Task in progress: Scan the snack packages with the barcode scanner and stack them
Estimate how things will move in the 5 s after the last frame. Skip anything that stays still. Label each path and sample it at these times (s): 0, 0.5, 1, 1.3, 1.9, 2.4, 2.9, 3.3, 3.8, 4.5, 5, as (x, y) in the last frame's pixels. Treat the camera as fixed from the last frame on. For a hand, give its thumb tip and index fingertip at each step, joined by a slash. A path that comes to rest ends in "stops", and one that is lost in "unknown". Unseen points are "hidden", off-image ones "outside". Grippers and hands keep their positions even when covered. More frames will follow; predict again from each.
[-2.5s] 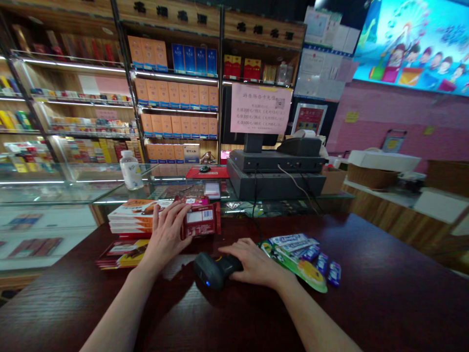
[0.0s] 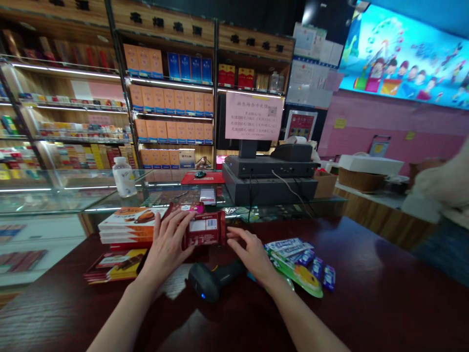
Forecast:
dark red and pink snack package: (203, 229) (211, 235) (210, 233) (208, 235) (208, 230) (188, 221) (177, 211) (179, 205) (180, 206) (182, 207) (190, 208)
left hand: (189, 239)/(194, 213) (197, 242)/(203, 215) (192, 234)/(189, 209) (189, 230)/(189, 217) (190, 226)/(190, 227) (171, 226)/(173, 225) (161, 219)/(168, 213) (161, 218)/(169, 209) (170, 221)/(171, 211) (169, 223)/(171, 210) (187, 222)/(189, 207)
right hand: (230, 240)/(227, 229) (231, 234)/(228, 237) (231, 232)/(229, 236) (230, 232)/(228, 237) (232, 227)/(230, 233) (219, 224)/(215, 221) (200, 223)/(204, 206) (198, 220)/(200, 204) (196, 221)/(198, 204) (197, 222)/(200, 203) (218, 227)/(218, 211)

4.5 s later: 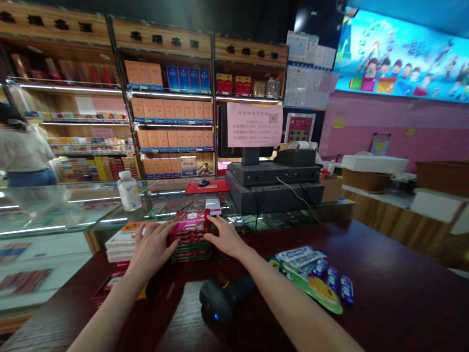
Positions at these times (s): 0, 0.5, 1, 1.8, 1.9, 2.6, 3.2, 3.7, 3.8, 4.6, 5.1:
blue and white snack stick packet: (295, 252) (295, 252) (295, 252) hidden hidden hidden hidden hidden hidden (279, 258) (275, 248)
green panda snack pouch: (283, 291) (283, 291) (283, 291) (283, 291) (283, 291) (274, 297) (260, 303) (261, 309) stops
green snack pouch with yellow duck: (320, 290) (320, 290) (320, 290) (320, 290) (320, 290) (309, 304) (299, 309) (308, 309) stops
left hand: (177, 238)/(178, 224) (196, 236)/(196, 221) (226, 241)/(228, 232) (261, 276)/(259, 257) (264, 282)/(260, 257) (251, 283)/(249, 260) (241, 283)/(241, 260) (252, 271)/(255, 253) (257, 270)/(258, 254) (273, 262)/(274, 256) (269, 254)/(273, 249)
right hand: (205, 236)/(206, 215) (227, 240)/(226, 223) (257, 244)/(250, 235) (277, 251)/(269, 243) (277, 252)/(270, 244) (269, 260)/(264, 256) (261, 256)/(257, 258) (280, 250)/(269, 246) (286, 251)/(273, 246) (292, 254)/(284, 252) (289, 242)/(286, 244)

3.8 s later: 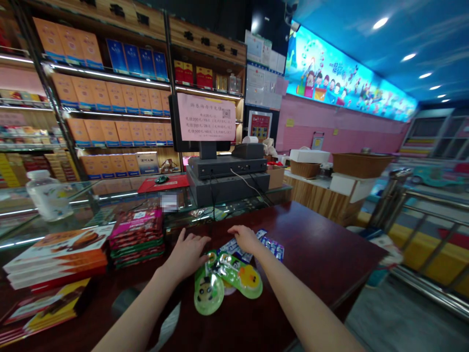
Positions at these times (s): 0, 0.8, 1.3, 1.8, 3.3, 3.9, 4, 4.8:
blue and white snack stick packet: hidden (233, 242) (229, 234) (212, 226) (176, 240) (169, 243) (168, 243) (164, 246)
left hand: (208, 256)/(211, 242) (224, 246)/(226, 241) (221, 240)/(225, 235) (196, 228)/(200, 226) (151, 255)/(156, 247) (140, 261)/(141, 244) (137, 260)/(139, 244) (134, 265)/(138, 244)
right hand: (237, 235)/(227, 232) (242, 237)/(237, 236) (239, 226)/(236, 228) (227, 223)/(226, 223) (195, 233)/(195, 225) (191, 238)/(188, 228) (192, 239)/(186, 230) (189, 240)/(180, 233)

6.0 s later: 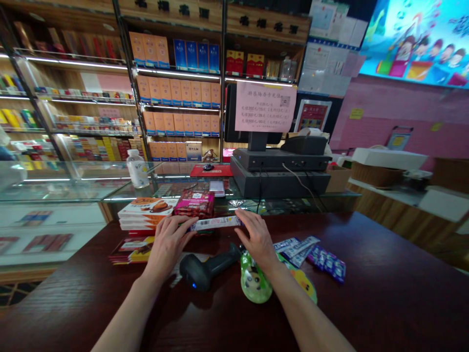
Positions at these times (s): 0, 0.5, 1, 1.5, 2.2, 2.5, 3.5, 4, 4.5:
black handheld barcode scanner: (204, 269) (204, 269) (202, 271) (211, 260) (222, 247) (222, 247) (212, 270) stops
blue and white snack stick packet: (217, 223) (209, 218) (206, 217) (206, 217) (205, 218) (205, 218) (207, 218) (210, 218) (209, 226)
left hand: (193, 232)/(197, 218) (183, 228)/(187, 214) (182, 228)/(186, 214) (181, 227)/(185, 214) (180, 227)/(185, 214) (180, 227)/(185, 215) (181, 227)/(185, 213) (183, 227)/(187, 213) (185, 229)/(192, 217)
right hand: (239, 227)/(235, 211) (220, 282)/(214, 239) (220, 274)/(206, 254) (230, 264)/(215, 243) (234, 257)/(227, 234) (234, 257)/(227, 236) (227, 277)/(214, 256) (241, 232)/(233, 219) (231, 231)/(223, 224)

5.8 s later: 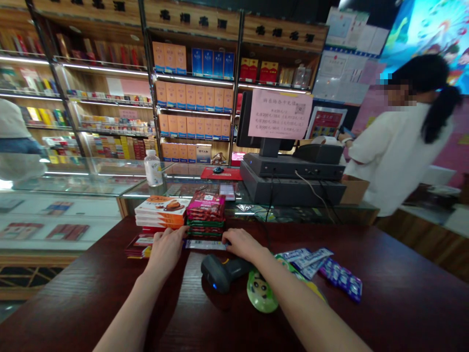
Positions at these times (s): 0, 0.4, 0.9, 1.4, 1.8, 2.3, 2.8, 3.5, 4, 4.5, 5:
blue and white snack stick packet: (206, 244) (204, 245) (204, 243) (215, 242) stops
blue and white snack stick packet: (295, 255) (295, 255) (295, 255) (295, 255) (295, 255) (295, 255) (294, 254) (288, 245) (293, 226) (259, 225) (231, 236)
left hand: (179, 239)/(187, 229) (177, 244)/(188, 233) (177, 244)/(187, 235) (192, 236)/(200, 231) (202, 234)/(210, 230) (205, 230)/(211, 228) (205, 230)/(210, 229) (205, 231)/(209, 229) (207, 231)/(211, 228) (213, 233)/(214, 222) (224, 244)/(225, 228)
right hand: (229, 247)/(223, 246) (224, 246)/(219, 246) (224, 246)/(220, 244) (247, 238)/(242, 239) (273, 237)/(265, 238) (300, 248)/(282, 244) (303, 254)/(289, 247) (302, 248)/(297, 247) (307, 231)/(302, 231) (275, 227)/(271, 227) (248, 234)/(243, 236)

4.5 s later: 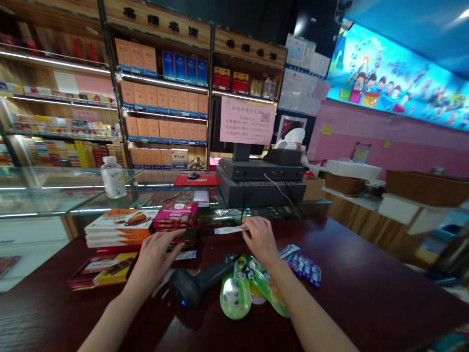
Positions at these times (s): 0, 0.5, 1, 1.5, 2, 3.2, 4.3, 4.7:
blue and white snack stick packet: (229, 230) (199, 245) (198, 241) (188, 240) (201, 237) (199, 239) (183, 233) (179, 233)
left hand: (182, 244)/(184, 232) (195, 254)/(196, 238) (189, 250)/(192, 240) (183, 248)/(187, 235) (182, 248)/(189, 234) (181, 250)/(187, 233) (168, 240)/(173, 226) (162, 240)/(168, 226)
right hand: (246, 229)/(242, 231) (219, 240)/(214, 243) (217, 241)/(211, 236) (220, 242)/(216, 227) (219, 243)/(213, 228) (219, 243)/(215, 235) (209, 274)/(202, 250) (207, 291)/(193, 270)

